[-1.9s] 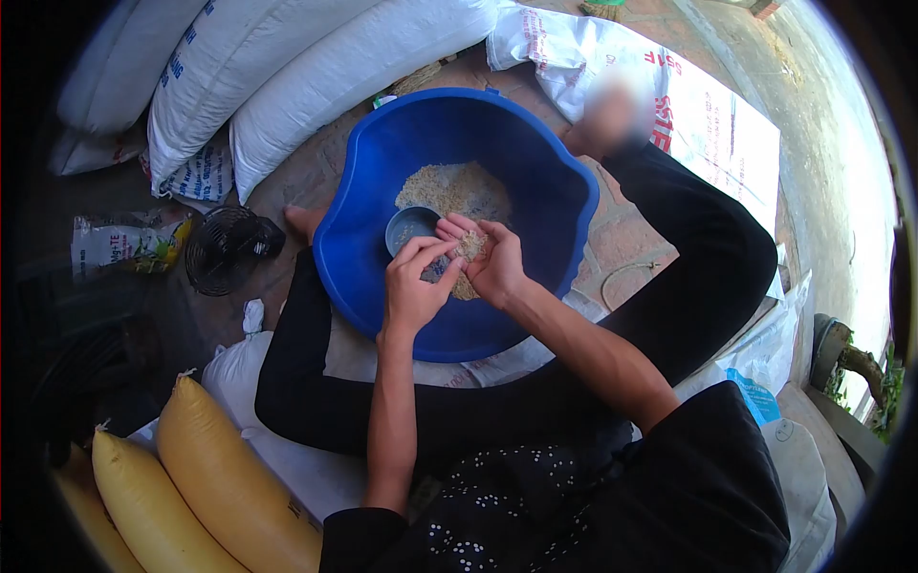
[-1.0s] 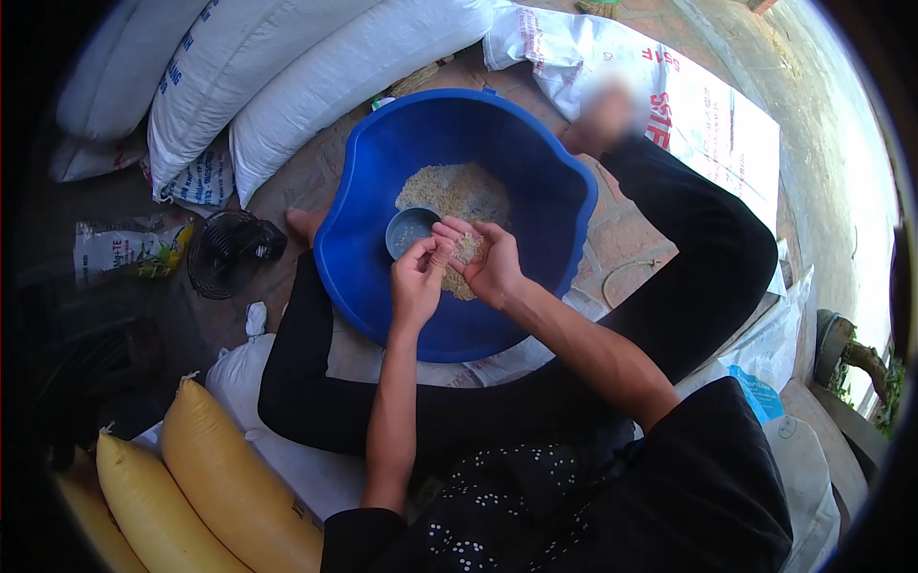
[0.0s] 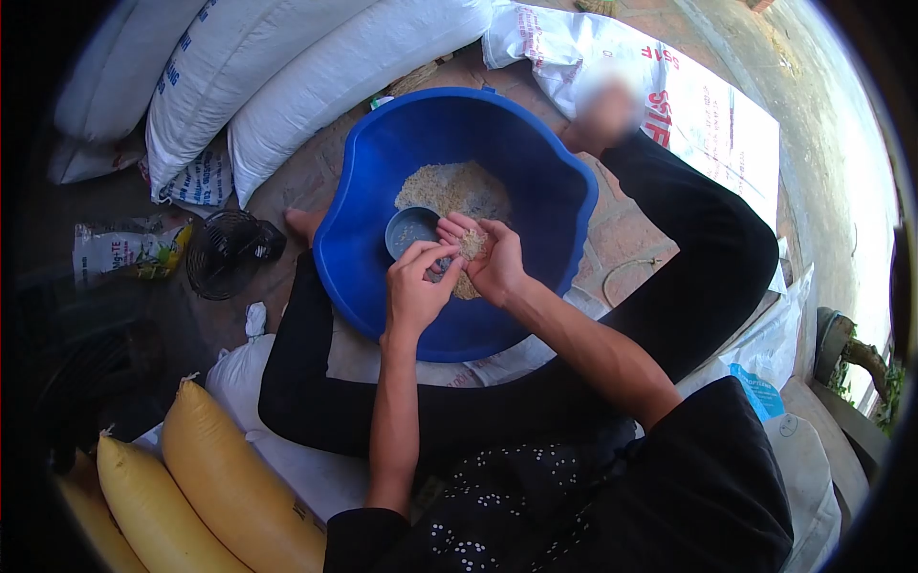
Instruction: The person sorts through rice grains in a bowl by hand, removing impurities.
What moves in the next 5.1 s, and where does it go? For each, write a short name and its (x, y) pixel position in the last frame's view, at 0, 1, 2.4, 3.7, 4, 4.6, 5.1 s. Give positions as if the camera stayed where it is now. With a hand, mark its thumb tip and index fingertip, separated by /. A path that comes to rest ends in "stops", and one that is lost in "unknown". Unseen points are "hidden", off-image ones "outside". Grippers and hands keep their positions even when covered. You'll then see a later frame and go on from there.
left hand: (460, 261)/(456, 246) (445, 246)/(449, 249) (459, 256)/(454, 250) (463, 251)/(460, 240) (447, 242)/(445, 236) (423, 239)/(419, 228) (449, 248)/(448, 236)

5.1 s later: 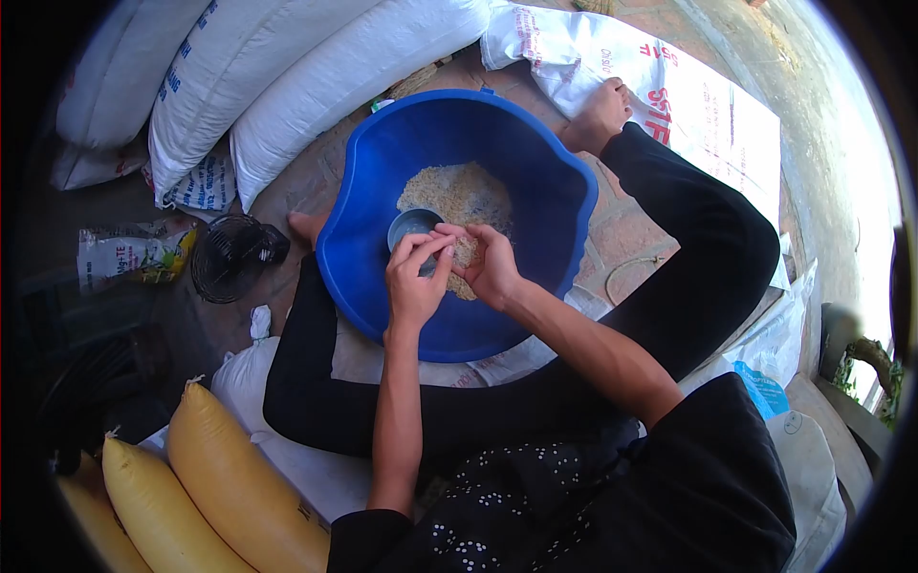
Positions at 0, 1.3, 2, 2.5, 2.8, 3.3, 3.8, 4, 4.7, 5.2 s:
left hand: (449, 249)/(448, 237) (426, 242)/(423, 234) (447, 247)/(446, 235) (454, 250)/(453, 238) (452, 249)/(451, 240) (456, 249)/(452, 241) (453, 250)/(449, 244) (440, 242)/(444, 238) (440, 250)/(441, 236) (451, 257)/(448, 248)

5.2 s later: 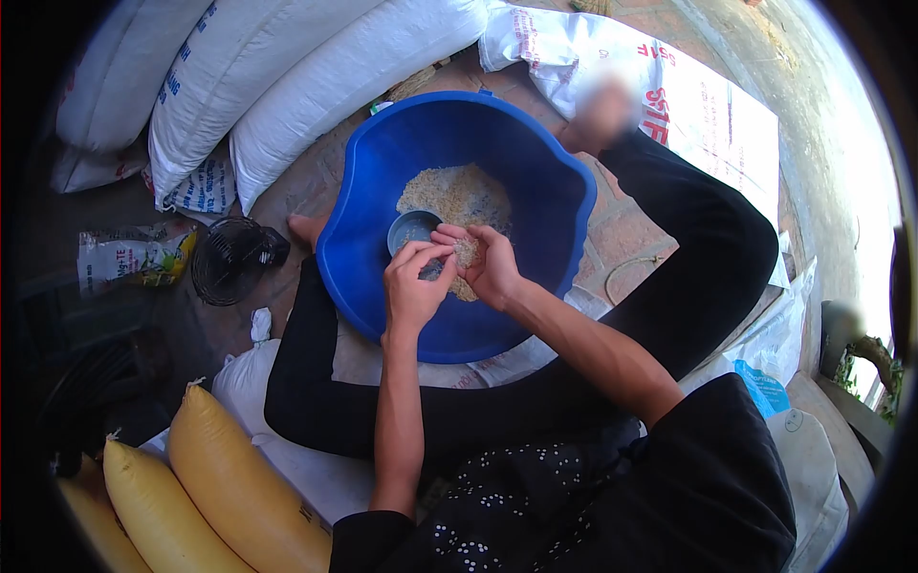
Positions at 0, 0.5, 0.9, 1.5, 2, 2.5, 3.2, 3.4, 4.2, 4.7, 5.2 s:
left hand: (451, 259)/(447, 249) (447, 255)/(443, 249) (425, 244)/(421, 241) (442, 249)/(435, 245) (437, 258)/(429, 253) (408, 248)/(402, 246) (451, 255)/(449, 244) stops

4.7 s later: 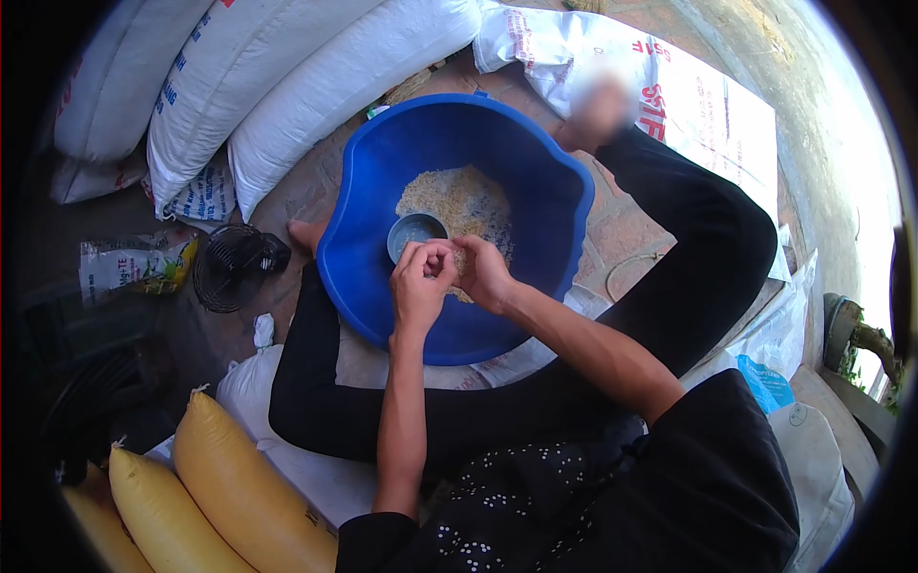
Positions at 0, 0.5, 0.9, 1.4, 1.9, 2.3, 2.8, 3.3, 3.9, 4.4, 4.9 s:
handful of rice grains: (462, 262) (462, 262) (458, 259) (463, 256) (455, 263) (453, 247) (467, 249) (477, 250) stops
left hand: (450, 256)/(446, 251) (452, 254)/(448, 250) (435, 248)/(438, 248) (411, 245)/(404, 237) (435, 249)/(427, 246) (403, 243)/(398, 239) (417, 246)/(417, 236) (453, 266)/(448, 255) (463, 260)/(460, 252) (434, 251)/(429, 240) (474, 270)/(469, 258)
right hand: (459, 238)/(432, 241) (459, 238)/(434, 242) (466, 234)/(440, 237) (470, 234)/(442, 235) (463, 238)/(440, 240) (456, 221)/(422, 226) (466, 209)/(427, 196) (476, 210)/(435, 204) (478, 217)/(438, 212) stops

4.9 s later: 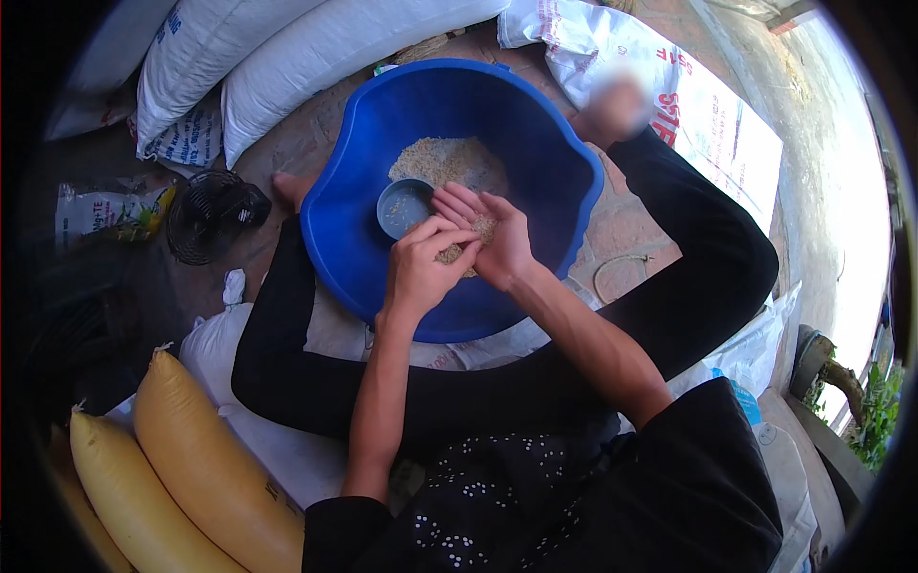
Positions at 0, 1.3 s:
left hand: (474, 245)/(471, 232) (387, 214)/(383, 208)

